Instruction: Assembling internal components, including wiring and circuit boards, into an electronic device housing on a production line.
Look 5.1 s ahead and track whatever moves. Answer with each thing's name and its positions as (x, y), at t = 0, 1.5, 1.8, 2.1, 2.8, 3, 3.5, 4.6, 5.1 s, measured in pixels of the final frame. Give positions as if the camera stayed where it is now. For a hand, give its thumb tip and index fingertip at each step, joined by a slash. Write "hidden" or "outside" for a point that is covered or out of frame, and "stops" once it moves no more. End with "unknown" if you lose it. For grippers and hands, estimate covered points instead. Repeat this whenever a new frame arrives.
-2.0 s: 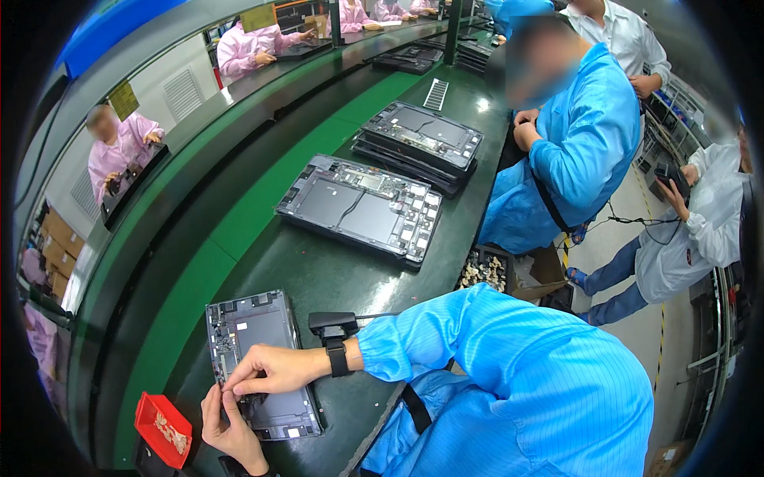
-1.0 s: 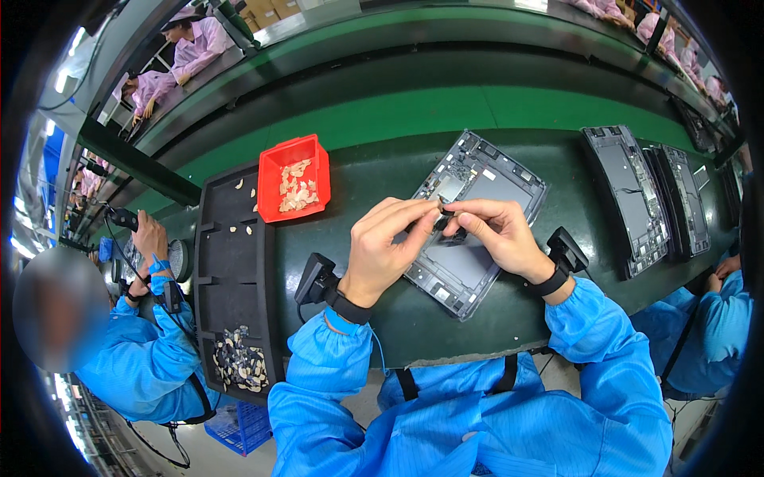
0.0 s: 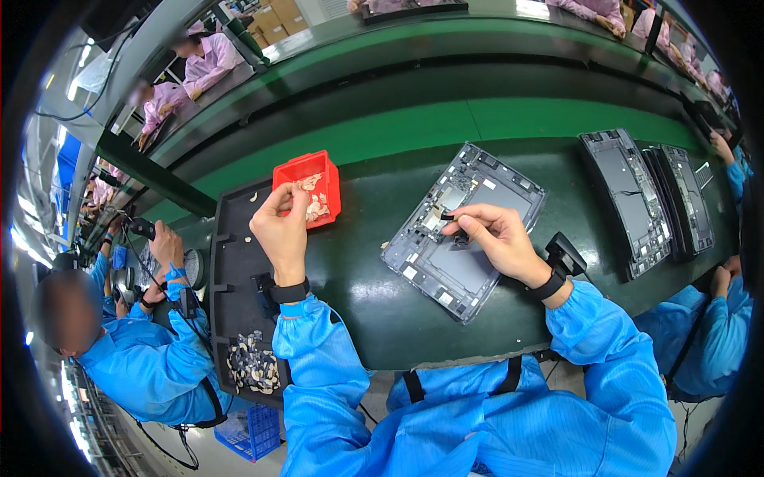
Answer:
small black flex-cable module: (448, 216) (465, 205) (452, 220) (455, 222) (451, 203) (455, 206) (451, 220) (474, 224) (471, 215)
left hand: (303, 186)/(303, 184) (385, 201)/(379, 192) (445, 234)/(446, 217) (446, 231)/(447, 217) (298, 190)/(286, 174) (362, 193)/(355, 189) (447, 231)/(441, 237) (414, 414)/(184, 228) (385, 437)/(169, 235)
right hand: (463, 221)/(447, 216) (469, 218)/(456, 206) (455, 234)/(443, 225) (459, 237)/(445, 227) (468, 224)/(451, 209) (467, 222)/(451, 205) (459, 228)/(448, 217) (473, 216)/(464, 220) (472, 209)/(465, 207)

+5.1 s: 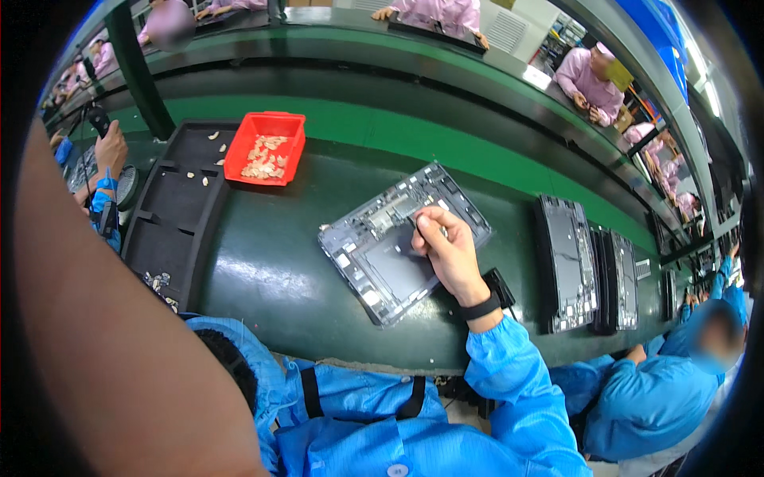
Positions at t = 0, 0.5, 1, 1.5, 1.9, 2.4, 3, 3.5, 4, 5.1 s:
grey tablet housing with circuit board: (403, 242) (403, 242) (403, 242) (403, 242) (415, 246) (415, 270) stops
small black flex-cable module: (418, 223) (427, 220) (499, 169) (490, 181) (461, 190) (461, 189) (444, 220) stops
left hand: (330, 413)/(175, 52) (327, 472)/(195, 0) unknown
right hand: (421, 217)/(414, 214) (433, 216)/(425, 210) (498, 172)/(492, 167) (493, 183)/(486, 180) (469, 186)/(467, 190) (462, 187)/(459, 188) (448, 221)/(451, 227) stops

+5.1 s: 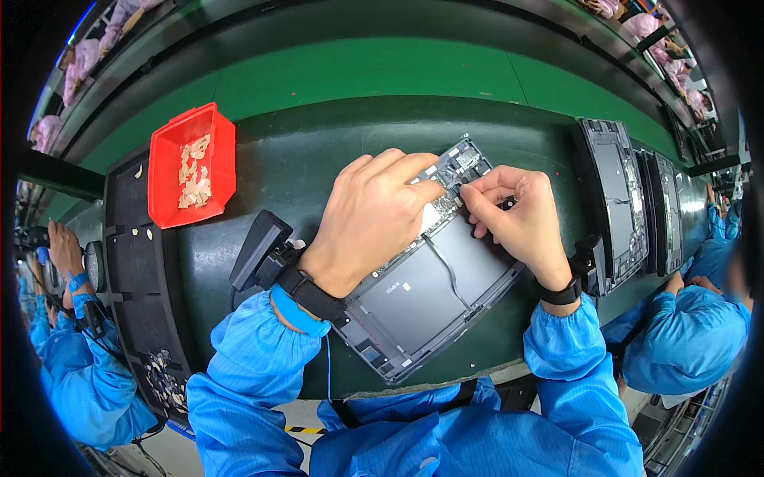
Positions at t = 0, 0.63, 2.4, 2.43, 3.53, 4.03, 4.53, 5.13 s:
grey tablet housing with circuit board: (430, 262) (429, 262) (431, 261) (431, 261) (443, 262) (435, 257) (431, 256) (417, 234)
small black flex-cable module: (458, 190) (464, 190) (457, 193) (457, 193) (485, 185) hidden hidden hidden
left hand: (411, 199)/(433, 191) (414, 205)/(446, 189) (415, 213)/(445, 199) (415, 214)/(446, 198) (477, 220)/(481, 195) (484, 212)/(484, 200) (484, 211)/(484, 199) (477, 277)/(473, 202)
right hand: (467, 191)/(470, 198) (470, 188)/(473, 195) (464, 193)/(467, 202) (465, 193)/(468, 202) (498, 181)/(483, 167) (517, 139)/(506, 136) (514, 141)/(500, 140) (480, 183)/(488, 184)

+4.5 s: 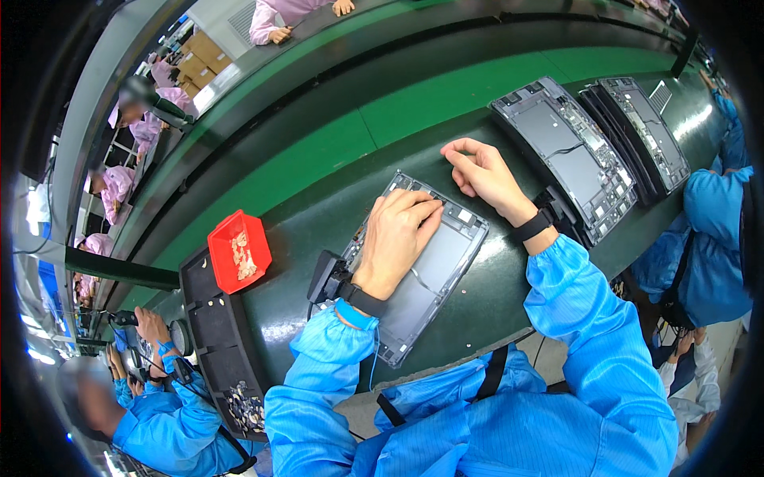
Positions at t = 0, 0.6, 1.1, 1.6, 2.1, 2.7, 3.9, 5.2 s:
grey tablet housing with circuit board: (413, 266) (403, 254) (405, 246) (423, 250) (481, 273) (551, 140) stops
grey tablet housing with circuit board: hidden hidden hidden hidden hidden hidden (503, 201) (392, 260)
left hand: (439, 218)/(437, 208) (464, 272)/(430, 214) (470, 271)/(425, 204) (479, 295)/(449, 219) (509, 397)/(541, 298) (471, 293)/(467, 232) (352, 255)/(337, 224) (200, 390)/(195, 386)
right hand: (447, 153)/(441, 156) (433, 198)/(449, 195) (448, 192)/(461, 187) (475, 199)/(469, 198) (571, 261)/(557, 241) (620, 184)/(613, 182) (619, 188)/(597, 186) (441, 236)/(444, 257)

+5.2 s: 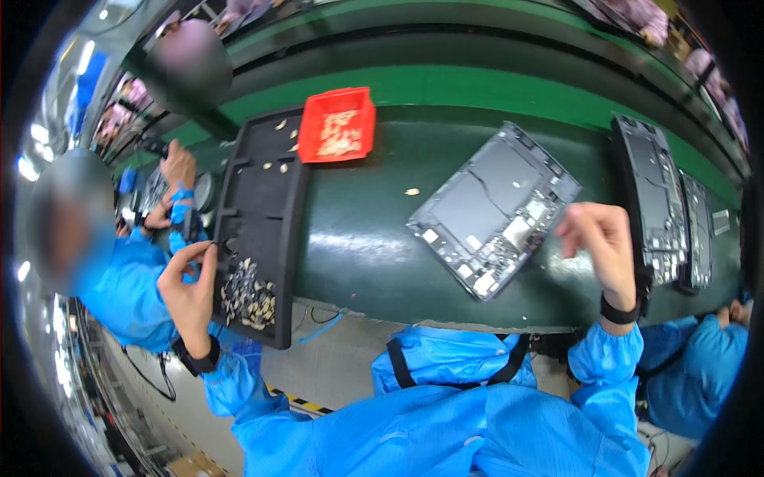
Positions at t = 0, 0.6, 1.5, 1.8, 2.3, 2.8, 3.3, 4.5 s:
small black flex-cable module: (218, 244) (491, 159) (504, 181) (481, 176) (480, 190) (471, 194) (468, 157) (466, 171)
left hand: (214, 249)/(210, 242) (488, 162)/(483, 155) (490, 179)/(497, 172) (468, 180)/(474, 172) (468, 193)/(470, 187) (400, 152)/(404, 144) (358, 123)/(346, 100) (449, 176)/(457, 158)
right hand: (571, 210)/(558, 229) (504, 165)/(490, 158) (503, 200)/(495, 185) (483, 200)/(478, 185) (482, 211)/(482, 205) (483, 209)/(476, 204) (483, 182)/(474, 159) (480, 195)/(470, 189)

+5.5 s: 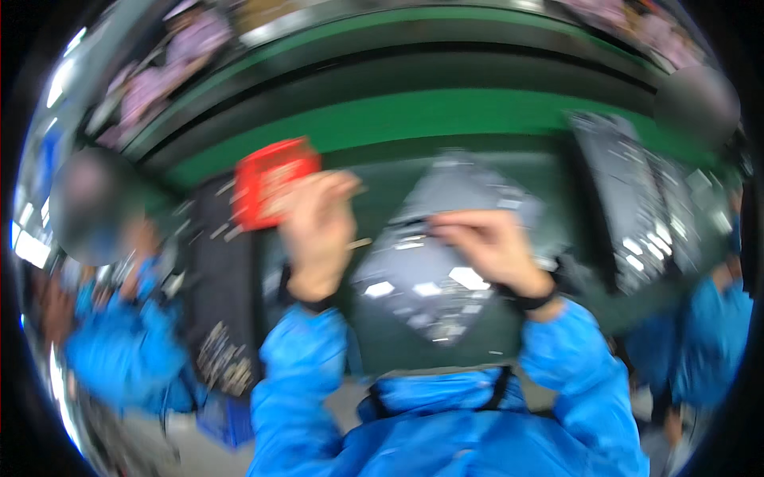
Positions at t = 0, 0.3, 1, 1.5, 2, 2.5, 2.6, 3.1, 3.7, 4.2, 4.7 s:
grey tablet housing with circuit board: (444, 248) (444, 248) (444, 248) (438, 247) (463, 296) (474, 318) (467, 314) (474, 338) (467, 337) stops
small black flex-cable module: (427, 223) (434, 222) (416, 231) (511, 153) (474, 236) (563, 288) (553, 317) (531, 282) (516, 290) (506, 297) (504, 297)
left hand: (336, 189)/(341, 185) (247, 188)/(245, 182) (414, 242)/(416, 251) (403, 229)/(379, 203) (427, 324)/(426, 326) (408, 338)/(414, 339) (371, 309)/(381, 311) (415, 315)/(421, 316) (478, 316)/(503, 295) (471, 330)/(497, 308) (476, 329)/(497, 305)
right hand: (441, 233)/(430, 221) (442, 227)/(434, 218) (432, 238)/(422, 223) (513, 175)/(499, 158) (476, 251)/(468, 243) (558, 295)/(550, 281) (558, 313)/(551, 312) (531, 288)/(531, 279) (523, 288)/(522, 292) (513, 294)/(513, 297) (512, 295)/(512, 298)

